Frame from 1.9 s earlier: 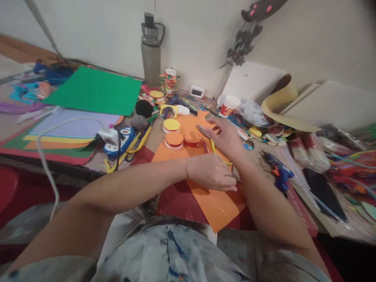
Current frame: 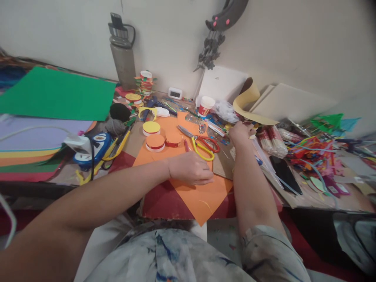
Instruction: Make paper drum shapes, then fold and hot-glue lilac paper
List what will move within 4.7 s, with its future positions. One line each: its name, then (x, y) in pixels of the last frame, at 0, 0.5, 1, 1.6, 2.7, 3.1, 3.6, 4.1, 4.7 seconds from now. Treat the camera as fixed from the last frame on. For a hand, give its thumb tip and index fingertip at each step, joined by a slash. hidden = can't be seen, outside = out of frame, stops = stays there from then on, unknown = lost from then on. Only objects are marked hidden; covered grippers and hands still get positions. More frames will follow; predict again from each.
yellow-handled scissors: (197, 144) (197, 144) (197, 144) (197, 144) (197, 144) (197, 144) (197, 144) (197, 147) (207, 131)
red-handled scissors: (207, 143) (207, 143) (207, 143) (207, 143) (207, 143) (207, 143) (207, 143) (200, 141) (215, 124)
left hand: (211, 181)/(198, 178) (212, 179)/(200, 177) (211, 176)/(198, 175) (215, 190)/(202, 185) (216, 189)/(205, 187) (218, 188)/(207, 187) (195, 123)/(188, 132) (155, 88)/(153, 103) (114, 68)/(131, 93)
right hand: (230, 129)/(235, 126) (230, 129)/(240, 123) (227, 128)/(233, 125) (190, 130)/(188, 124) (177, 145)/(178, 134) (179, 139)/(180, 131) (210, 124)/(210, 122) (202, 149)/(197, 141) (207, 131)/(213, 124)

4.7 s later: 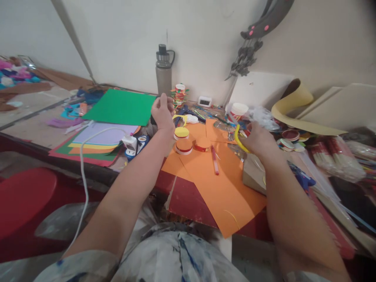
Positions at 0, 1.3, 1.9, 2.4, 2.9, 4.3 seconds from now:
yellow-handled scissors: (238, 136) (227, 142) stops
red-handled scissors: (248, 130) (251, 150) stops
left hand: (159, 83)/(169, 101) (148, 82)/(162, 99) (148, 86)/(166, 100) (156, 84)/(171, 101) unknown
right hand: (238, 137)/(246, 130) (216, 141)/(216, 142) (217, 138)/(218, 145) (220, 138)/(219, 144) (206, 149)/(202, 136) (203, 145)/(208, 135)

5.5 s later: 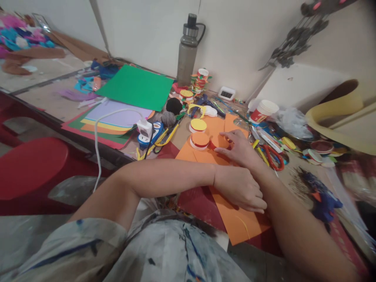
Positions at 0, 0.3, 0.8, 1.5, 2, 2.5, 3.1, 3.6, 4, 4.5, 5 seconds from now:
orange-topped red drum piece: (200, 140) (200, 140) (200, 140) (208, 128) (221, 124) (201, 139) (200, 139) (200, 139) (200, 139) (203, 138) (216, 129)
orange-topped red drum piece: (219, 143) (219, 143) (216, 144) (216, 144) (216, 144) (229, 133) (244, 122) (250, 115) (234, 128) (231, 131) (228, 134)
yellow-topped red drum piece: hidden hidden hidden hidden hidden hidden hidden (238, 114) (205, 86) (201, 85) (199, 85)
left hand: (264, 214)/(244, 204) (264, 214)/(243, 204) (262, 219)/(245, 210) (264, 215)/(247, 207) (266, 214)/(248, 207) (264, 213)/(247, 206) (267, 148)/(253, 156) (244, 100)/(243, 111) (192, 74)/(213, 74) (190, 74)/(209, 71) (185, 75)/(203, 72)
right hand: (214, 148)/(217, 135) (211, 148)/(217, 136) (202, 141)/(207, 134) (212, 129)/(210, 129) (225, 124)/(220, 126) (205, 142)/(206, 132) (238, 128)/(244, 115) (241, 122)/(245, 111) (226, 136)/(231, 124) (201, 142)/(202, 133) (219, 125)/(217, 125)

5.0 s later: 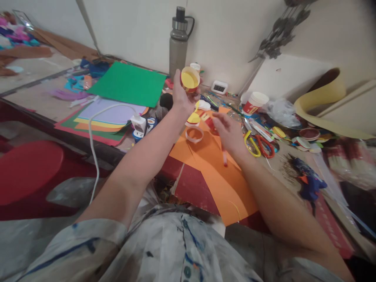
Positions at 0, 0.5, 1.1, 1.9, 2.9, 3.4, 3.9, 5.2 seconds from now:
yellow-topped drum piece with white rim: (193, 119) (193, 119) (193, 119) (193, 119) (201, 112) (203, 114) (200, 115) (200, 115)
orange-topped red drum piece: (209, 121) (230, 109) (226, 113) (215, 143) (215, 143) (215, 143) (215, 143) (242, 130)
yellow-topped red drum piece: (190, 79) (207, 86) (195, 78) (186, 78) (183, 77) (191, 87) (187, 81) (196, 129)
left hand: (175, 69)/(193, 66) (202, 71)/(213, 76) (184, 65)/(195, 67) (171, 67)/(187, 65) (171, 69)/(187, 71) (183, 71)/(193, 86) (172, 70)/(192, 74) (196, 137)/(205, 126)
right hand: (211, 117)/(209, 118) (243, 97)/(233, 110) (233, 103)/(228, 115) (204, 122)/(206, 114) (201, 114)/(198, 105) (198, 118)/(203, 107) (212, 151)/(212, 136) (227, 136)/(235, 125)

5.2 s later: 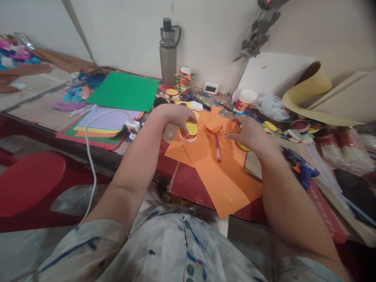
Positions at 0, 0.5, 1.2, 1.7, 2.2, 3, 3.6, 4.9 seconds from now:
orange-topped red drum piece: (233, 127) (227, 121) (211, 139) (209, 143) (220, 124) (213, 122) (198, 101) (207, 117)
left hand: (190, 137)/(199, 126) (191, 142)/(197, 129) (193, 136)/(200, 130) (193, 138)/(200, 129) (188, 140)/(194, 128) (221, 110)/(210, 118) (195, 92)/(195, 99) (210, 118)/(211, 113)
right hand: (220, 134)/(227, 123) (227, 115)/(226, 124) (207, 147)/(206, 133) (209, 151)/(206, 137) (222, 121)/(219, 126) (216, 115)/(219, 124) (210, 132)/(213, 126) (207, 121)/(217, 118)

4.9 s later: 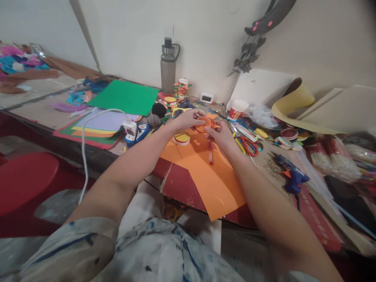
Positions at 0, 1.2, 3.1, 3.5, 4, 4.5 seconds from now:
yellow-topped drum piece with white rim: (187, 123) (187, 123) (187, 123) (185, 124) (188, 121) (215, 116)
orange-topped red drum piece: (202, 123) (197, 112) (196, 131) stops
orange-topped red drum piece: (210, 127) (196, 145) stops
left hand: (205, 124)/(206, 119) (200, 113)/(199, 108) unknown
right hand: (201, 126)/(211, 124) (207, 133)/(203, 137) (217, 129)/(214, 132) (218, 129)/(214, 130) (217, 129)/(214, 132) (207, 129)/(218, 109)

